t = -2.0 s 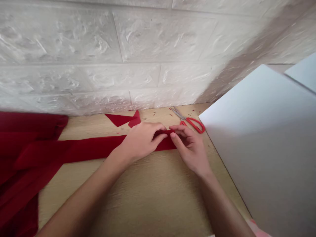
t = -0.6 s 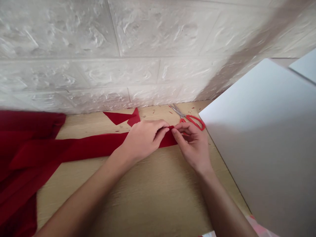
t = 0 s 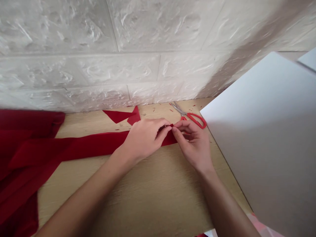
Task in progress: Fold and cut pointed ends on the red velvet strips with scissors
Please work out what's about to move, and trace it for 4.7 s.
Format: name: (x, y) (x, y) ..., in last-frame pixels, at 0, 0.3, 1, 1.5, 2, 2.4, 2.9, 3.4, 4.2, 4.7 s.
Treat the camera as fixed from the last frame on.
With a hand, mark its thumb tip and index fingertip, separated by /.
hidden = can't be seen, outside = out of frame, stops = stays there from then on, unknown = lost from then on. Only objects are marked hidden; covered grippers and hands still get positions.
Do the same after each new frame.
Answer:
red velvet strip: (101, 145) (103, 145) (102, 145) (102, 145) (101, 146) (100, 145) (134, 136) (96, 165) (101, 154) (95, 156)
left hand: (168, 127)/(169, 129) (169, 127)/(170, 130) (169, 127)/(168, 130) (168, 126)/(167, 130) (169, 126)/(168, 130) (170, 124)/(161, 132) (117, 141)/(106, 133) (93, 161)/(95, 143) (87, 152)/(73, 139) (81, 152)/(65, 139)
right hand: (172, 127)/(173, 128) (174, 127)/(174, 127) (172, 128)/(172, 128) (171, 127)/(170, 128) (174, 125)/(169, 132) (176, 124)/(174, 133) (210, 115)/(202, 126) (160, 133)/(160, 137) (163, 133)/(164, 139) (159, 133)/(156, 140)

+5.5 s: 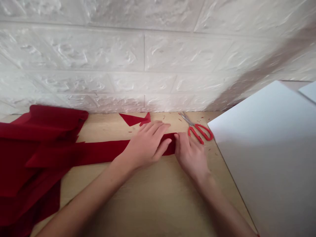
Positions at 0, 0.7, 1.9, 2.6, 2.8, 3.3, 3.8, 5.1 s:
red velvet strip: (106, 151) (119, 148) (114, 152) (115, 150) (113, 148) (118, 145) (121, 148) (119, 146)
left hand: (167, 138)/(167, 128) (173, 136)/(168, 139) (169, 133)/(163, 133) (179, 170)/(170, 143) (157, 160)/(148, 138) (111, 147)/(98, 134) (114, 143)/(108, 128) (175, 130)/(172, 133)
right hand: (176, 135)/(176, 144) (186, 133)/(178, 136) (176, 135)/(176, 141) (176, 136)/(176, 140) (176, 135)/(176, 140) (175, 135)/(176, 141) (176, 135)/(176, 140) (194, 133)/(198, 131)

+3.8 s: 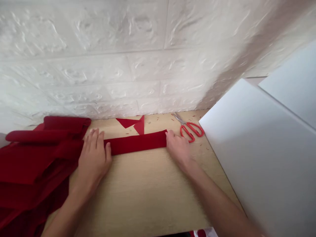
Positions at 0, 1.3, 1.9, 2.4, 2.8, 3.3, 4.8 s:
red velvet strip: (118, 146) (116, 145) (98, 134) (96, 136) (95, 137) (95, 137) (99, 137)
red-handled scissors: (186, 125) (184, 126) (165, 133) (154, 137) stops
left hand: (111, 142)/(106, 130) (166, 128)/(164, 131) (142, 97)/(139, 105) (146, 98)/(140, 109) (147, 97)/(142, 109) (147, 98)/(143, 110) (150, 102)/(146, 112)
right hand: (167, 133)/(168, 137) (184, 130)/(189, 128) (158, 142)/(156, 135) (140, 143)/(148, 141) (145, 140)/(152, 144) (146, 139)/(153, 146) (147, 137)/(154, 147)

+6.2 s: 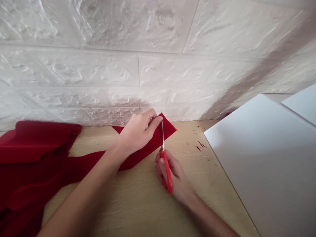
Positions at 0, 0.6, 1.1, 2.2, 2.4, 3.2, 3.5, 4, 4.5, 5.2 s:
red velvet strip: (90, 163) (91, 163) (91, 163) (94, 164) (95, 164) (95, 164) (96, 164) stops
red-handled scissors: (164, 154) (164, 154) (164, 153) (167, 151) (168, 150) (169, 148) (170, 146) stops
left hand: (161, 116)/(151, 127) (161, 118)/(153, 128) (161, 119)/(152, 129) (164, 123)/(153, 132) (165, 124)/(154, 133) (166, 126)/(157, 136) (167, 126)/(163, 132) (168, 126)/(166, 131) (168, 125)/(166, 132) (168, 126)/(165, 135)
right hand: (159, 154)/(160, 166) (158, 154)/(159, 166) (157, 155)/(160, 167) (159, 152)/(163, 165) (161, 150)/(163, 164) (165, 148)/(166, 163) (163, 149)/(167, 162) (168, 148)/(167, 162) stops

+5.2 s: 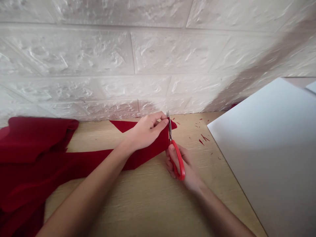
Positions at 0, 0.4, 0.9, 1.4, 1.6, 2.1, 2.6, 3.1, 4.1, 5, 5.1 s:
red velvet strip: (93, 161) (92, 162) (93, 164) (128, 164) (120, 163) (89, 169) (85, 174) (99, 176) (127, 169) (124, 170) (122, 171)
red-handled scissors: (172, 142) (180, 137) (190, 133) (197, 134) stops
left hand: (168, 119)/(166, 129) (168, 118)/(165, 127) (175, 121)/(171, 129) (138, 139)/(139, 138) (114, 166)/(113, 152) (123, 206)/(125, 183) (126, 191)/(131, 178) (152, 190)/(159, 182) (182, 198)/(186, 179) (175, 184)/(179, 178) (176, 182)/(179, 178)
right hand: (167, 142)/(169, 156) (176, 136)/(174, 151) (187, 137)/(191, 138) (200, 138)/(201, 137) (199, 139)/(201, 140) (201, 137)/(199, 138) (190, 138)/(189, 144) (189, 176)/(185, 175) (194, 182)/(191, 175) (193, 185)/(192, 175) (193, 185)/(191, 174)

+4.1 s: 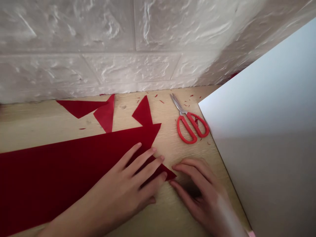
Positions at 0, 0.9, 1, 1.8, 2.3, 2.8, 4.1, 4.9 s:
red velvet strip: (77, 172) (67, 177) (62, 179) hidden hidden hidden hidden hidden
left hand: (159, 196)/(166, 173) (151, 181)/(156, 173) (152, 179)/(157, 173) (46, 128)/(78, 127) (97, 114)/(102, 120) (106, 128)/(114, 128) (102, 123)/(103, 131) (63, 123)/(72, 132)
right hand: (175, 177)/(172, 169) (174, 180)/(173, 169) (174, 180)/(172, 168) (104, 134)/(103, 147) (117, 134)/(117, 139) (122, 133)/(118, 141) (114, 140)/(111, 142) (184, 131)/(192, 139)

